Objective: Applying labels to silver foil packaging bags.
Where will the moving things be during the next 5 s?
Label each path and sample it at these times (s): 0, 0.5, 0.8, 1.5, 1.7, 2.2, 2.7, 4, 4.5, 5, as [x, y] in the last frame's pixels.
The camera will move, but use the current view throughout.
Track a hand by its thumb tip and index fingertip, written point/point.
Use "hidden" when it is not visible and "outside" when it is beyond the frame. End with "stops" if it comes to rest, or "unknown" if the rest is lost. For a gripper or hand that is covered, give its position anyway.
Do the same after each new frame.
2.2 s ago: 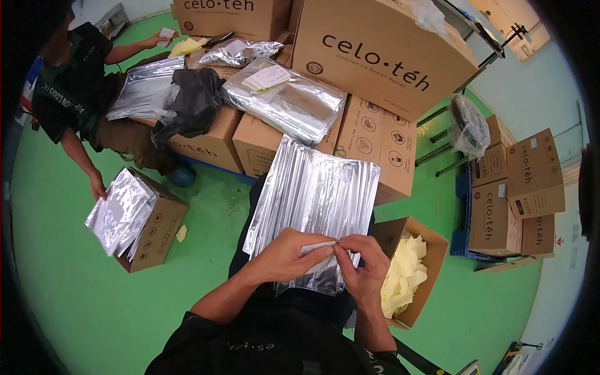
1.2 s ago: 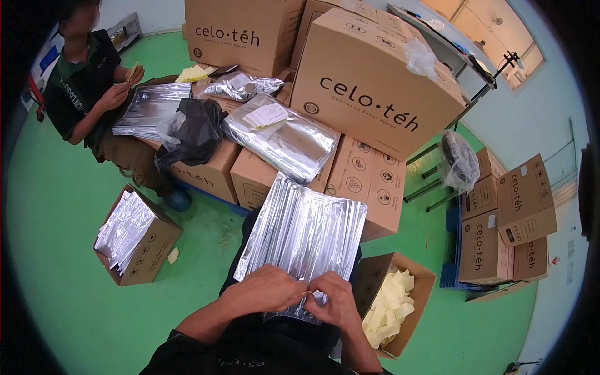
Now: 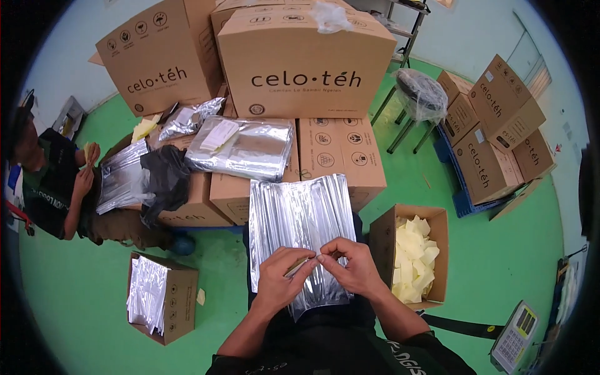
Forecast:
white printed label: [307, 260] [311, 243] [312, 245] [290, 266] [308, 250] [312, 236] [310, 253] [254, 254] hidden hidden
silver foil bag: hidden hidden hidden hidden [312, 246] [312, 246] [302, 248] [255, 251] [143, 295] [147, 301]
left hand: [315, 261]/[312, 254] [319, 267]/[315, 261] [321, 269]/[318, 263] [278, 262]/[276, 259] [311, 276]/[311, 271] [300, 274]/[301, 264] [292, 274]/[291, 257] [219, 262]/[216, 260] [148, 312]/[150, 309] [200, 272]/[213, 265]
right hand: [321, 259]/[324, 253] [326, 264]/[330, 260] [329, 265]/[329, 259] [431, 250]/[437, 250] [395, 249]/[389, 252] [329, 238]/[325, 237] [323, 251]/[323, 252] [342, 245]/[351, 236] [347, 243]/[356, 234] [336, 251]/[342, 237]

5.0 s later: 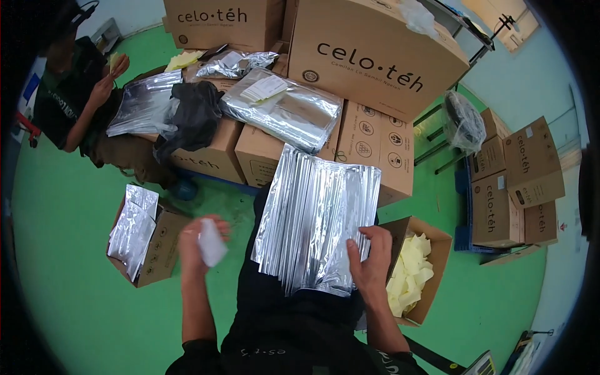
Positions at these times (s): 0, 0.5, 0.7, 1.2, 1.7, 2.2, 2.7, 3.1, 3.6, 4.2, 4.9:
white printed label: [212, 242] [321, 256] [317, 249] [315, 257] [315, 268] [321, 261] [324, 254] [320, 260] [332, 232] [312, 223] [346, 224]
left hand: [202, 221]/[218, 217] [336, 256]/[339, 254] [325, 252]/[326, 248] [321, 262]/[320, 256] [318, 274]/[315, 269] [318, 265]/[316, 261] [322, 261]/[323, 254] [327, 266]/[323, 260] [339, 258]/[338, 244] [298, 238]/[298, 234] [307, 252]/[309, 239]
right hand: [352, 242]/[363, 230] [341, 252]/[346, 246] [336, 252]/[341, 248] [329, 266]/[333, 260] [328, 274]/[329, 267] [326, 263]/[331, 256] [345, 257]/[344, 251] [338, 263]/[337, 261] [346, 251]/[348, 246] [437, 262]/[439, 262] [361, 231]/[354, 230]

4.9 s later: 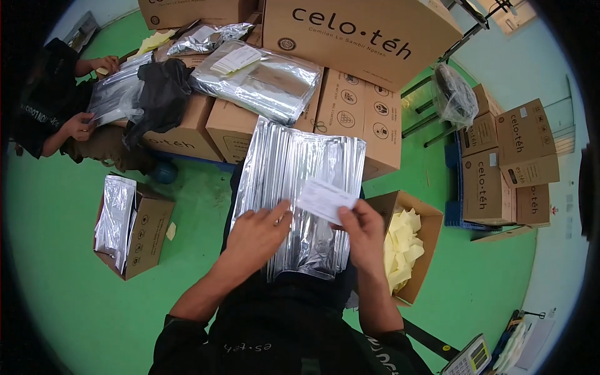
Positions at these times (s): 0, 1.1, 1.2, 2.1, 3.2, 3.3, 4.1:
white printed label: [326, 201] [305, 206] [311, 204] hidden hidden hidden hidden
white printed label: hidden hidden hidden [155, 253] [296, 250] [298, 250] [301, 253]
silver foil bag: [321, 206] [308, 202] [313, 202] [146, 201] [114, 224] stops
left hand: [286, 232]/[287, 217] [271, 224]/[268, 199] [274, 226]/[269, 199] [136, 230]/[140, 230] [310, 252]/[319, 246] [310, 255]/[319, 247] [305, 255]/[305, 251]
right hand: [343, 207]/[336, 207] [332, 215]/[355, 194] [339, 214]/[361, 198] [349, 209]/[343, 200] [314, 248]/[317, 234] [315, 247]/[317, 234] [316, 259]/[319, 253]

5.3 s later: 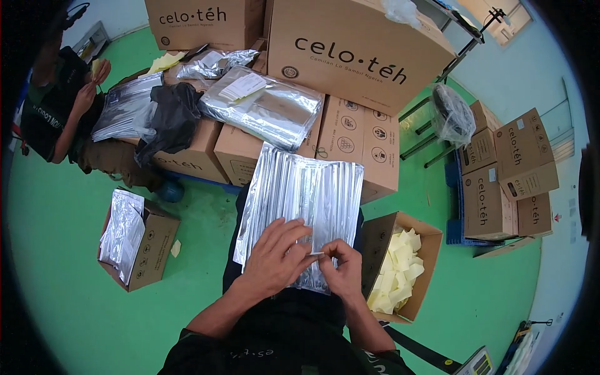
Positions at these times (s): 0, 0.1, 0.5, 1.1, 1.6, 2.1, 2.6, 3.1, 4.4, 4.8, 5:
white printed label: [316, 253] [316, 252] [315, 235] [298, 228] [344, 238] [366, 227] [413, 220] [373, 235] [346, 241] [357, 254] [341, 247]
silver foil bag: [323, 214] [323, 214] [323, 214] [323, 214] [323, 214] [302, 225] [305, 197] [328, 228] [335, 233] [360, 226] [333, 213]
left hand: [312, 263]/[308, 254] [313, 257]/[307, 245] [314, 260]/[314, 250] [277, 237]/[282, 237] [334, 269]/[331, 254] [278, 235]/[272, 220] [289, 246]/[279, 239] [330, 259]/[329, 248] [325, 250]/[310, 223] [332, 250]/[333, 236] [312, 254]/[315, 249]
right hand: [322, 257]/[325, 256] [323, 255]/[324, 255] [325, 256]/[326, 255] [412, 246]/[413, 244] [356, 251]/[353, 245] [377, 240]/[372, 233] [411, 243]/[411, 231] [383, 246]/[379, 237] [354, 245]/[366, 232] [364, 264]/[383, 225] [350, 258]/[369, 214]

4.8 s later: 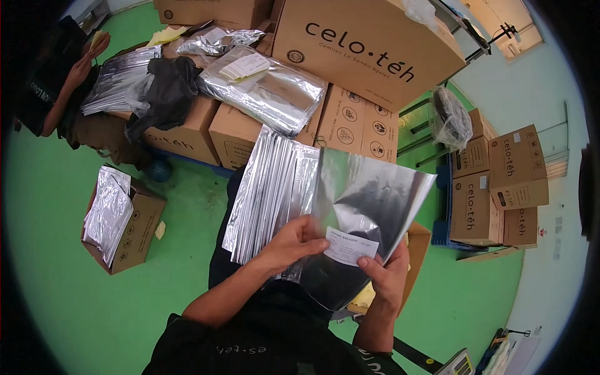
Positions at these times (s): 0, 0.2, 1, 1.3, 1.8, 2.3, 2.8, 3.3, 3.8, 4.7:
white printed label: [351, 247] [337, 240] hidden hidden hidden hidden hidden hidden hidden hidden
silver foil bag: [361, 220] [335, 205] [97, 230] [105, 217] [105, 217] [105, 217] [105, 217] hidden hidden hidden
thick stack of white labels: [245, 67] [245, 67] [245, 67] [245, 67] [245, 67] [245, 67] [244, 62] [248, 61] [289, 56] [296, 212]
fanned stack of silver foil bags: [274, 200] [274, 200] [274, 200] [274, 200] [295, 209] stops
left hand: [325, 242]/[326, 227] [307, 246]/[309, 240] [103, 237]/[105, 231] [130, 209]/[134, 206] [288, 198]/[260, 155] [263, 119]/[241, 85] [244, 79]/[233, 62] [244, 75]/[232, 63] [282, 81]/[279, 66] [310, 223]/[323, 206]
right hand: [359, 258]/[379, 220] [345, 252]/[367, 208] [334, 230]/[346, 202] [339, 233]/[345, 215] [328, 224]/[330, 217] [326, 225]/[330, 219] [320, 229]/[325, 222] [320, 227]/[326, 220] [326, 225]/[335, 212] [305, 239]/[341, 184]

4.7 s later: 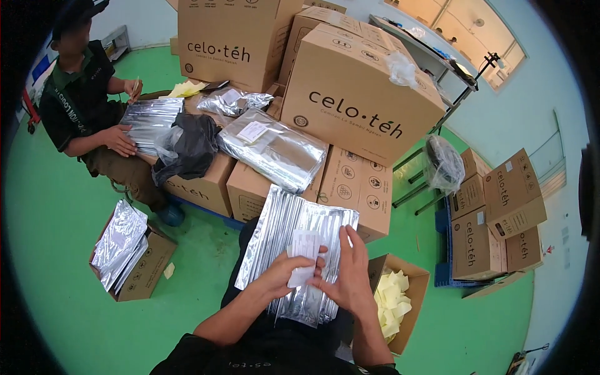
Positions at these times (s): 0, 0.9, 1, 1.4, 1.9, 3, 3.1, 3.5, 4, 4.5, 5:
silver foil bag: hidden hidden hidden hidden hidden [324, 256] [324, 256] [318, 256] [337, 259] [387, 259] [335, 265]
thick stack of white labels: [303, 257] [294, 259] [295, 258] [305, 288] [296, 281] [297, 278] [295, 276] [263, 261] [289, 271] [300, 291] [294, 283]
left hand: [315, 266]/[326, 252] [298, 259]/[306, 240] [301, 259]/[304, 238] [314, 280]/[327, 263] [308, 277]/[319, 260] [308, 282]/[308, 276] [300, 279]/[300, 272] [278, 265]/[278, 261] [289, 280]/[291, 261] [286, 293]/[294, 273] [289, 291]/[294, 267]
right hand: [311, 278]/[341, 231] [316, 275]/[327, 249] [317, 273]/[314, 261] [323, 284]/[319, 269] [302, 304]/[295, 251] [316, 276]/[328, 256] [317, 279]/[334, 255] [344, 269]/[354, 265] [367, 268]/[363, 276] [416, 274]/[411, 275] [355, 275]/[357, 270]

